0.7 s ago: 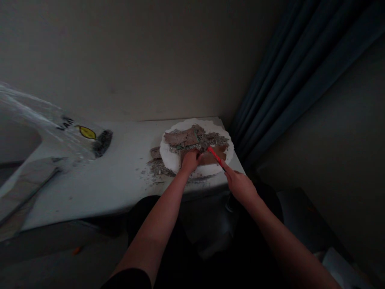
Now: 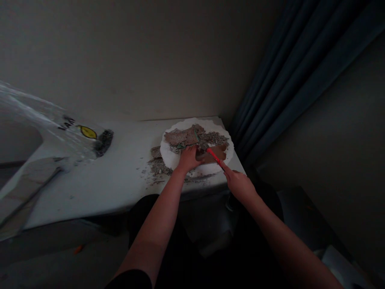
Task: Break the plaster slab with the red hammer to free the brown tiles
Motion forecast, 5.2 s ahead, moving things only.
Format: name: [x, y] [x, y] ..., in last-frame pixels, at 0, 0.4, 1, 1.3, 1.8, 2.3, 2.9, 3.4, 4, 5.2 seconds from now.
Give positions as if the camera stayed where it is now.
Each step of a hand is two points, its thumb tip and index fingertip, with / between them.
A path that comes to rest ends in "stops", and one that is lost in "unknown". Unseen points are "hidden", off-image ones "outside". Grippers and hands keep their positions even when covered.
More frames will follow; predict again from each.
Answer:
red and black claw hammer: [217, 158] [215, 161] [227, 156] [230, 163] [232, 163] [231, 162] [231, 161] [231, 161] [231, 160] [222, 151]
left hand: [203, 161]/[199, 149] [203, 161]/[197, 146] [168, 155]/[167, 148] [159, 183]/[159, 182] [159, 184]/[160, 183] [167, 161]/[165, 157] [202, 151]/[202, 151] [202, 152]/[203, 152] [202, 152]/[203, 152] [203, 154]/[200, 146]
right hand: [226, 174]/[222, 159] [225, 176]/[220, 161] [233, 175]/[232, 160] [236, 178]/[234, 166] [237, 177]/[236, 165] [237, 177]/[236, 165] [237, 177]/[236, 164] [237, 177]/[236, 165] [237, 177]/[236, 165] [230, 171]/[227, 154]

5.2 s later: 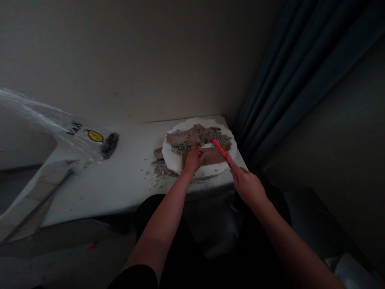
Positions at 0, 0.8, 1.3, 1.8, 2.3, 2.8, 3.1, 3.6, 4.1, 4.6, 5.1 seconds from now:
red and black claw hammer: [223, 153] [220, 163] [222, 164] [226, 167] [232, 167] stops
left hand: [204, 155]/[202, 147] [190, 152]/[191, 150] [166, 162]/[165, 163] [169, 179]/[171, 177] [166, 177]/[168, 176] [189, 157]/[190, 156] [197, 148]/[197, 150] [204, 151]/[204, 151] [206, 153]/[206, 153] stops
right hand: [231, 173]/[228, 156] [229, 178]/[225, 162] [228, 180]/[224, 165] [233, 184]/[231, 171] [237, 183]/[236, 171] stops

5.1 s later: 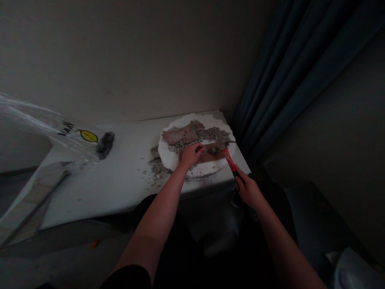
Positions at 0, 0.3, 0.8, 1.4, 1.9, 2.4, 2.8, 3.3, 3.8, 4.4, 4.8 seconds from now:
red and black claw hammer: [230, 161] [230, 162] [223, 151] [220, 151] [221, 149] [218, 156] [218, 158] [218, 162] stops
left hand: [204, 149]/[204, 150] [203, 150]/[204, 150] [204, 150]/[204, 151] [203, 150]/[203, 151] [204, 150]/[203, 152] [203, 151]/[203, 152] [197, 151]/[198, 145] [171, 150]/[174, 144] [167, 179]/[167, 177] [172, 181]/[173, 176] [168, 172]/[169, 168]
right hand: [236, 178]/[235, 167] [236, 178]/[235, 167] [233, 171]/[230, 155] [229, 171]/[226, 153] [229, 172]/[226, 153] [228, 173]/[225, 155] [229, 175]/[226, 156] [227, 179]/[224, 160] [227, 181]/[224, 165] stops

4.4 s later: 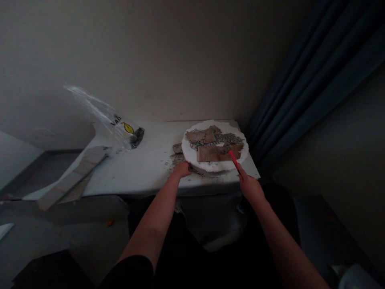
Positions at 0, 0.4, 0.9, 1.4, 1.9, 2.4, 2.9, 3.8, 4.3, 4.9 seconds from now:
red and black claw hammer: [235, 161] [235, 160] [236, 161] [236, 161] [238, 161] [240, 161] [240, 161] [243, 147] [239, 148] [238, 152]
left hand: [189, 173]/[190, 170] [188, 165]/[188, 162] [187, 157]/[187, 156] [217, 152]/[217, 153] [218, 147]/[217, 150] [221, 148]/[220, 151] stops
right hand: [239, 177]/[238, 163] [239, 177]/[238, 164] [240, 177]/[238, 164] [241, 177]/[240, 165] [242, 176]/[240, 164] [243, 177]/[242, 165] [243, 176]/[242, 165] [247, 165]/[248, 151] [244, 166]/[243, 151] [244, 167]/[243, 151]

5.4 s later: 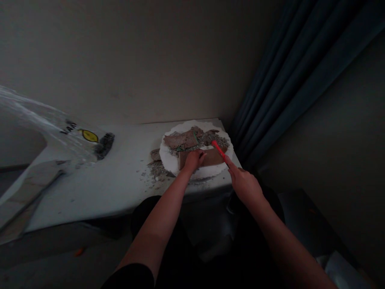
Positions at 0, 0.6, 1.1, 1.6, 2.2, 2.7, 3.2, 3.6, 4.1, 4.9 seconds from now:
red and black claw hammer: [221, 153] [220, 157] [222, 152] [220, 156] [223, 136] [214, 146] stops
left hand: [206, 155]/[205, 156] [205, 156]/[204, 157] [204, 158]/[200, 149] [203, 165]/[199, 153] [225, 190]/[223, 178] [218, 218]/[220, 209] [221, 214]/[224, 202] [217, 220]/[221, 210] [217, 215]/[225, 196] [217, 217]/[222, 205]
right hand: [229, 174]/[228, 156] [228, 174]/[226, 157] [228, 174]/[226, 156] [227, 177]/[225, 158] [228, 152]/[228, 139] [219, 155]/[220, 150] [194, 165]/[193, 157] [210, 150]/[207, 149] [190, 171]/[189, 161] [206, 156]/[205, 157]

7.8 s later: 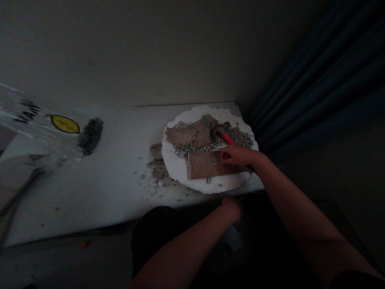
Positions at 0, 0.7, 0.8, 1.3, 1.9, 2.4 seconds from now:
right hand: [224, 163]/[223, 163] [223, 162]/[224, 163] [223, 162]/[224, 163] [224, 162]/[224, 162] [224, 150]/[229, 154] [235, 141]/[237, 149]

